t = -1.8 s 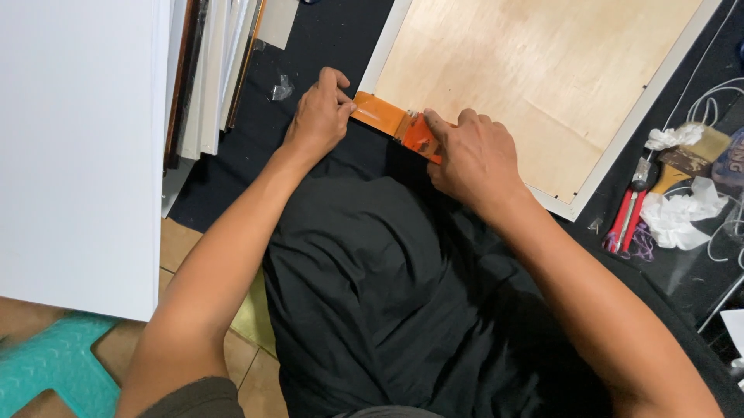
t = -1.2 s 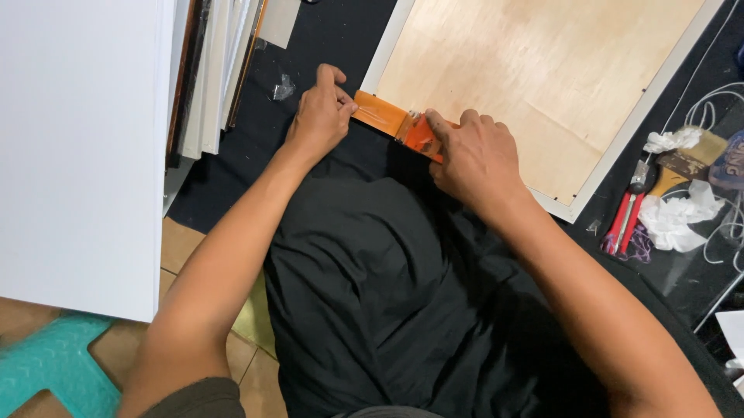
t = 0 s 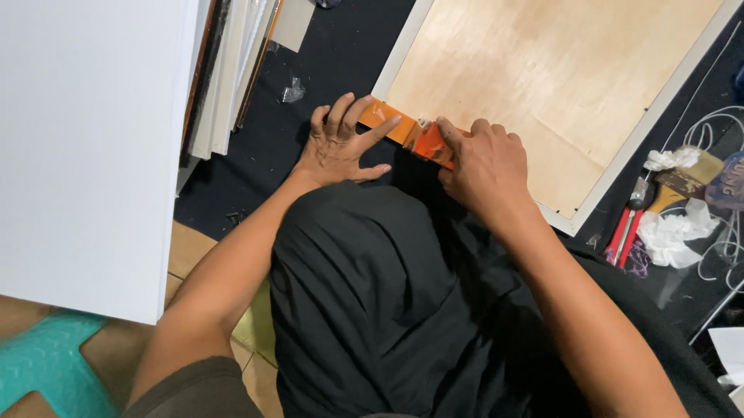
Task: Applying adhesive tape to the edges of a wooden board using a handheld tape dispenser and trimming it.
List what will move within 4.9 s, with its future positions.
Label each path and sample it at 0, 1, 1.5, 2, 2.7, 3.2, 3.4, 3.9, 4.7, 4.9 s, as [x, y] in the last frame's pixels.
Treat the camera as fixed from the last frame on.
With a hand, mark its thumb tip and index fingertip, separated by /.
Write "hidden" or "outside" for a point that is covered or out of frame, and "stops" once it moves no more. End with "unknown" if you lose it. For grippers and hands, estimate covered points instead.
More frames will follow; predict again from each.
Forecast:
left hand: [392, 161]/[398, 118] [365, 106]/[356, 111] [367, 106]/[359, 109] [365, 103]/[359, 111] [365, 106]/[358, 112] [364, 105]/[357, 114] [357, 101]/[351, 111] [408, 174]/[415, 123] [390, 146]/[377, 97] [391, 148]/[385, 102]

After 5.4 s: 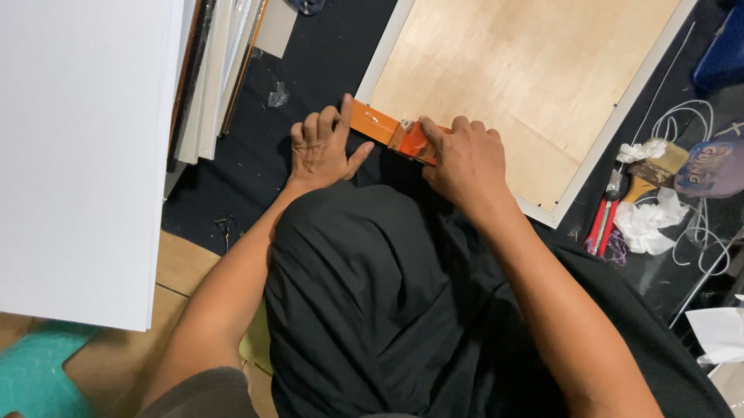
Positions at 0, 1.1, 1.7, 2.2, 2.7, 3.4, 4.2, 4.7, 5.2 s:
orange tape dispenser with brown tape: [417, 143] [420, 141] [419, 140] [435, 144] [455, 143] stops
red utility knife: [604, 214] [604, 214] [604, 214] [604, 214] [608, 193] [724, 177] [510, 97] [375, 117] [367, 113]
large crumpled white tissue: [649, 222] [649, 222] [649, 222] [649, 222] [649, 222] [688, 185] [637, 166] stops
left hand: [371, 141]/[352, 93] [383, 154]/[389, 119] [368, 137]/[366, 100] [369, 138]/[370, 104] [371, 137]/[372, 102] [352, 88]/[350, 91] [358, 89]/[354, 93] [360, 93]/[357, 97] [361, 93]/[354, 100]
right hand: [432, 167]/[428, 124] [429, 163]/[428, 122] [426, 161]/[427, 121] [421, 170]/[434, 106] [598, 209]/[622, 212] [701, 187]/[712, 188] [508, 143]/[515, 81] [384, 140]/[387, 105] [379, 135]/[376, 101]

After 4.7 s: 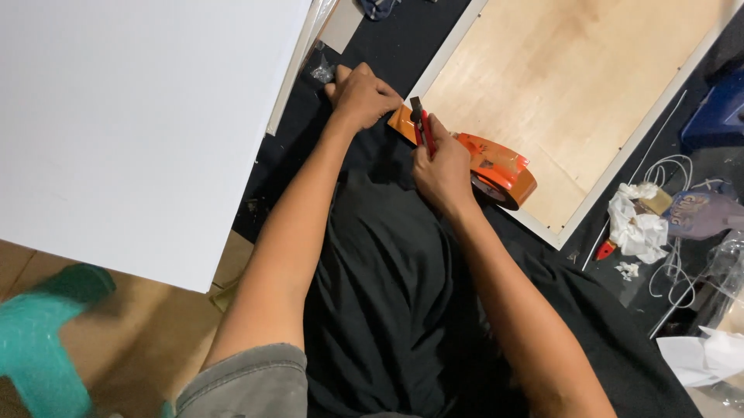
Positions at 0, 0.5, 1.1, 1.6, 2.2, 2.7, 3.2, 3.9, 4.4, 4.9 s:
red utility knife: [422, 127] [416, 121] [414, 122] [411, 120] [412, 121] [408, 120] [406, 122] [402, 125] stops
left hand: [399, 102]/[394, 106] [400, 103]/[391, 107] [400, 99]/[389, 106] [399, 97]/[391, 105] [397, 98]/[392, 106] [395, 96]/[391, 104] [396, 98]/[392, 103] [395, 98]/[392, 103] [396, 99]/[391, 104] [389, 113]/[382, 119]
right hand: [425, 150]/[431, 118] [422, 144]/[423, 112] [420, 145]/[422, 114] [418, 139]/[421, 113] [418, 141]/[422, 114] [415, 138]/[420, 114] [414, 138]/[416, 117] [413, 143]/[414, 123] [413, 146]/[415, 126] [413, 146]/[420, 124]

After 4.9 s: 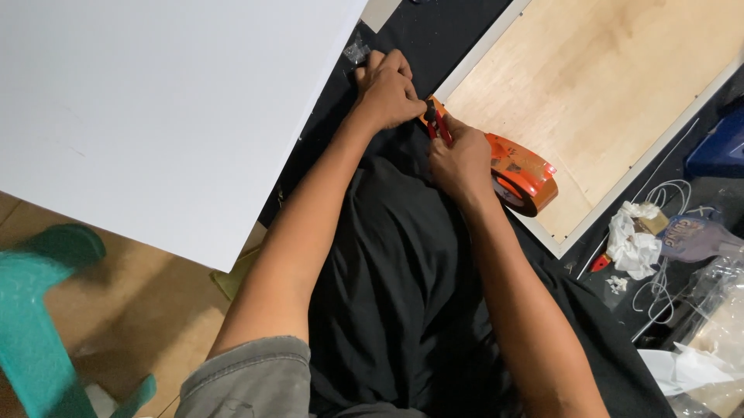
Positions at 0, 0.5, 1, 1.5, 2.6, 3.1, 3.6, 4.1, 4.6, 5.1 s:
red utility knife: [437, 123] [436, 123] [436, 124] [435, 126] [449, 133] [443, 133] [440, 134] stops
left hand: [416, 104]/[408, 109] [416, 104]/[410, 107] [416, 100]/[410, 107] [414, 100]/[409, 106] [405, 104]/[413, 75] [410, 111]/[407, 83] [409, 107]/[407, 80] [411, 111]/[405, 74] [412, 108]/[409, 84] [409, 108]/[407, 85]
right hand: [441, 144]/[450, 122] [441, 145]/[442, 126] [443, 144]/[439, 128] [442, 146]/[439, 126] [453, 153]/[454, 126] [450, 154]/[449, 127] [443, 157]/[447, 128] [441, 155]/[445, 131] stops

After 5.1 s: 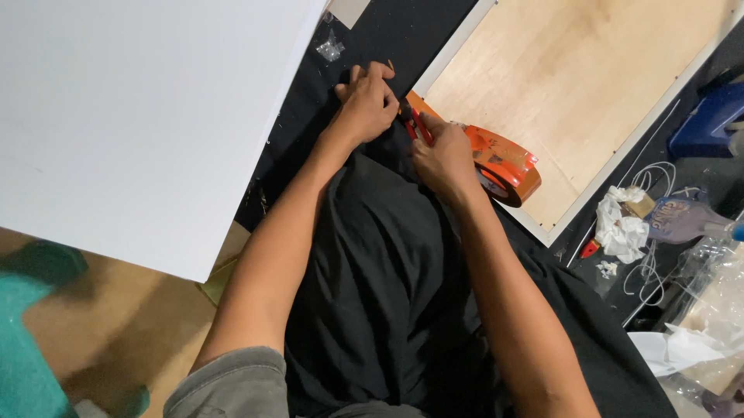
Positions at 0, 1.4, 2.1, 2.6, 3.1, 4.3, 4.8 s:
red utility knife: [416, 124] [621, 297] [573, 323] stops
left hand: [392, 101]/[387, 78] [362, 111]/[358, 102] [354, 110]/[353, 102] [356, 132]/[347, 128] [345, 148]/[334, 136] [402, 148]/[395, 100] [406, 147]/[411, 91]
right hand: [421, 144]/[422, 122] [609, 303]/[614, 320] [587, 326]/[587, 303] [598, 316]/[602, 294] [601, 312]/[599, 286] [577, 281]/[581, 266] [571, 281]/[573, 264]

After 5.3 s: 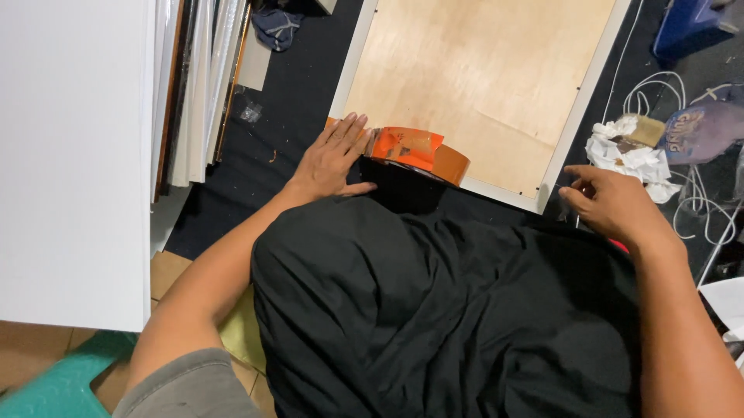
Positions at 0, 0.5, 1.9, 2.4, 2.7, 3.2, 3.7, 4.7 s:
orange tape dispenser with brown tape: [418, 154] [400, 163] [506, 209] [503, 205] [501, 207] [500, 204] [498, 203] [496, 191]
left hand: [375, 185]/[371, 127] [378, 190]/[378, 141] [368, 181]/[361, 133] [370, 181]/[363, 132] [368, 181]/[362, 133] [369, 178]/[363, 130] [367, 180]/[362, 131] [464, 208]/[470, 165]
right hand: [568, 195]/[570, 176] [398, 194]/[402, 156] [528, 231]/[494, 198] [517, 225]/[489, 195] [517, 225]/[488, 194] [516, 223]/[486, 193] [513, 221]/[484, 193] [510, 219]/[504, 200]

